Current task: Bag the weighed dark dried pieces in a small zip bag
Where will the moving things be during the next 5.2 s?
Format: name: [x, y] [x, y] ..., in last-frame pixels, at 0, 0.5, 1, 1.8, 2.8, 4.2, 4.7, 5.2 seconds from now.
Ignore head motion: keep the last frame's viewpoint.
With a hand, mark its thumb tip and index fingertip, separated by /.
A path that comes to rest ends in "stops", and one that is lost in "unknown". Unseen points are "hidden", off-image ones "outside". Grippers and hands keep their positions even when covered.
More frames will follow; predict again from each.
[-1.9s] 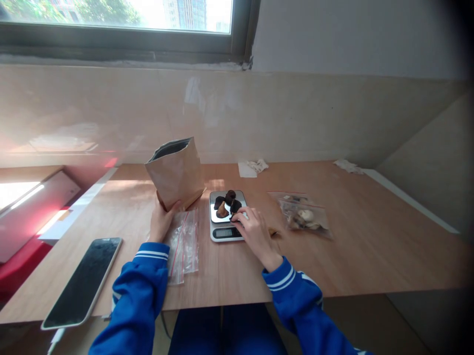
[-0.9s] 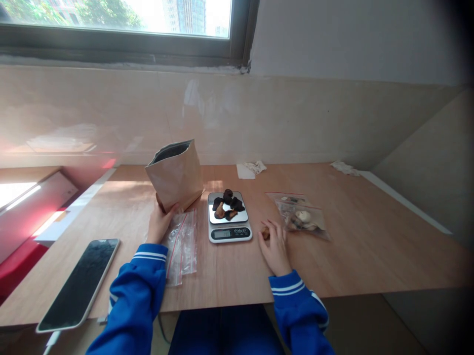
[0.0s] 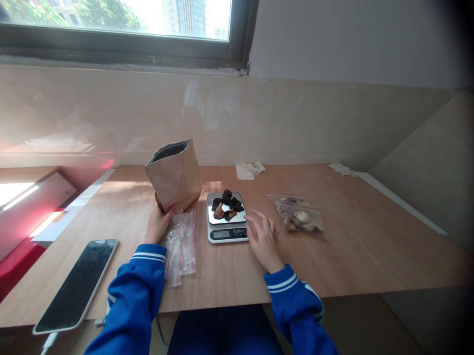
small clear zip bag with red seal: hidden hidden hidden hidden hidden [203, 233] [206, 234] [213, 234]
curled brown dried piece: [230, 215] [232, 221] [273, 216] stops
tan and dark dried piece: [263, 234] [263, 235] [262, 236] [233, 214] stops
left hand: [176, 206]/[165, 195] [176, 205]/[164, 194] [177, 205]/[162, 192] [176, 205]/[163, 193] [176, 204]/[163, 192] [202, 258]/[208, 240] [214, 253]/[216, 242] [192, 230]/[191, 228]
right hand: [250, 227]/[244, 217] [241, 222]/[238, 224] [262, 241]/[257, 233] [255, 236]/[252, 229] [249, 236]/[240, 227] [217, 261]/[212, 245] [221, 252]/[208, 252] [246, 236]/[231, 232]

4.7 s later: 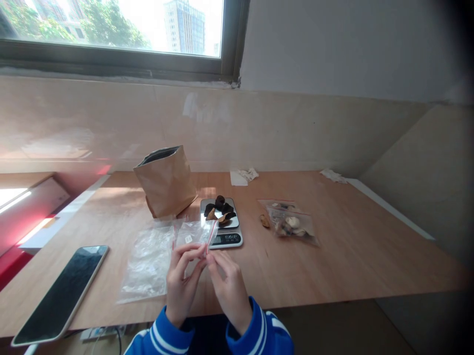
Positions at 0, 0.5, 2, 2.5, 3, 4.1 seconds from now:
small clear zip bag with red seal: [196, 240] [203, 239] hidden [191, 222] stops
tan and dark dried piece: [224, 220] [224, 220] [226, 218] [232, 215] [213, 206] hidden
handful of dark dried pieces: [227, 208] [227, 208] [228, 211] [230, 212] [215, 209] [214, 208]
left hand: [203, 259]/[205, 248] [181, 236]/[181, 233] unknown
right hand: [209, 257]/[197, 258] [235, 242]/[222, 238] [221, 217]/[227, 204] [228, 214]/[227, 206] [208, 209]/[208, 198] [220, 194]/[206, 192]

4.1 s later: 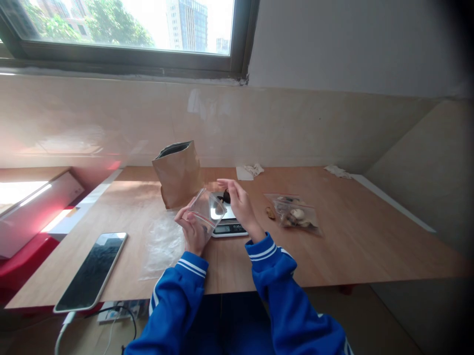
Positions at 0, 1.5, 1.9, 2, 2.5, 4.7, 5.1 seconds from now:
clump of dark brown dried pieces: [220, 208] [227, 202] [221, 191] [217, 189] [204, 201] [198, 208] [207, 225]
right hand: [231, 184]/[218, 183] [226, 200]/[224, 200] [230, 188]/[228, 190] [227, 184]/[226, 185] [209, 190]/[208, 193] [209, 219]/[223, 205] [220, 224]/[224, 211]

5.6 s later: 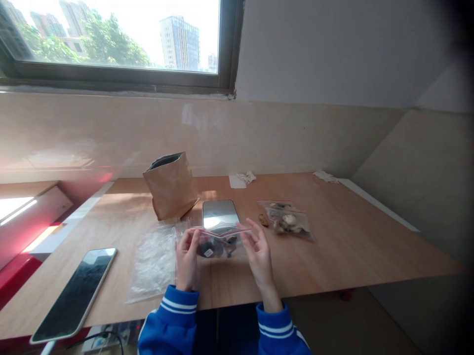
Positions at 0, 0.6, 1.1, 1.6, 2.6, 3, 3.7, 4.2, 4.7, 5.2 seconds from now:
small clear zip bag with red seal: [218, 244] [225, 249] [229, 250] [231, 250] [231, 253] [231, 253] [230, 254] [231, 254] stops
clump of dark brown dried pieces: [219, 247] [224, 251] [227, 251] [229, 254] [231, 255] [231, 254] [231, 256] [232, 258] stops
left hand: [199, 233]/[203, 232] [200, 238]/[206, 234] [204, 241]/[206, 236] [207, 241]/[205, 239] [210, 242]/[209, 238] [211, 244]/[209, 243] [211, 245]/[210, 245] [211, 246]/[210, 246] [217, 248]/[217, 246] [215, 248]/[214, 247]
right hand: [244, 235]/[246, 224] [248, 239]/[243, 237] [256, 236]/[249, 234] [262, 238]/[255, 235] [256, 239]/[255, 237] [258, 238]/[256, 237] [252, 241]/[249, 240] [254, 242]/[253, 239] [250, 245]/[244, 240] [246, 244]/[245, 241]

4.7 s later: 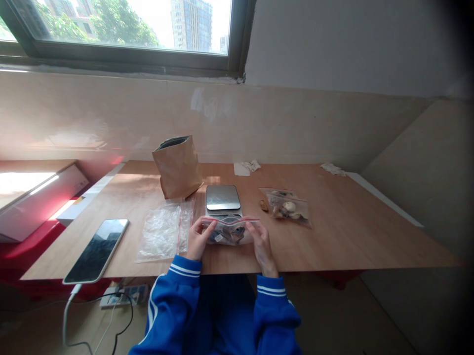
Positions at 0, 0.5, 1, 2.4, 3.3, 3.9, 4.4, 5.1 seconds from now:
clump of dark brown dried pieces: [229, 235] [228, 235] [229, 238] [227, 241] [225, 241] [224, 242] [222, 241] [221, 239]
right hand: [247, 223]/[242, 219] [243, 222]/[243, 220] [243, 225]/[240, 222] [232, 229]/[231, 227] [231, 229]/[229, 226] [226, 228]/[226, 230] [227, 228]/[225, 233] [233, 222]/[228, 228]

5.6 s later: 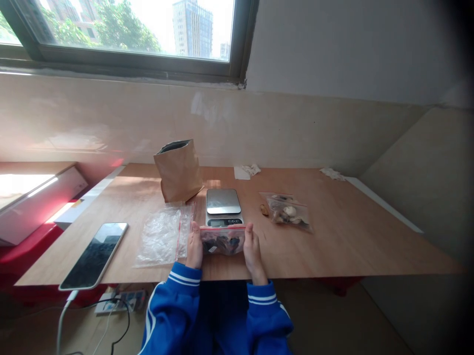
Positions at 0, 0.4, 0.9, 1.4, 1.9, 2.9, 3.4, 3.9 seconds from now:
small clear zip bag with red seal: [223, 241] [227, 241] [297, 228] [301, 227] [299, 221] stops
curled brown dried piece: [264, 210] [264, 210] [264, 210] [264, 210] [263, 210] [236, 202] stops
clump of dark brown dried pieces: [224, 244] [227, 244] [298, 233] [305, 231] [300, 225] stops
left hand: [196, 221]/[214, 230] [199, 222]/[215, 227] [202, 223]/[222, 231] [203, 223]/[222, 233] [203, 223]/[221, 233] [203, 225]/[220, 235] [182, 199]/[152, 189] [177, 200]/[171, 196]
right hand: [252, 224]/[230, 231] [259, 223]/[238, 233] [322, 206]/[327, 209] [281, 219]/[288, 210] [264, 214]/[260, 207] [248, 207]/[243, 200] [239, 212]/[233, 201] [246, 209]/[242, 197]

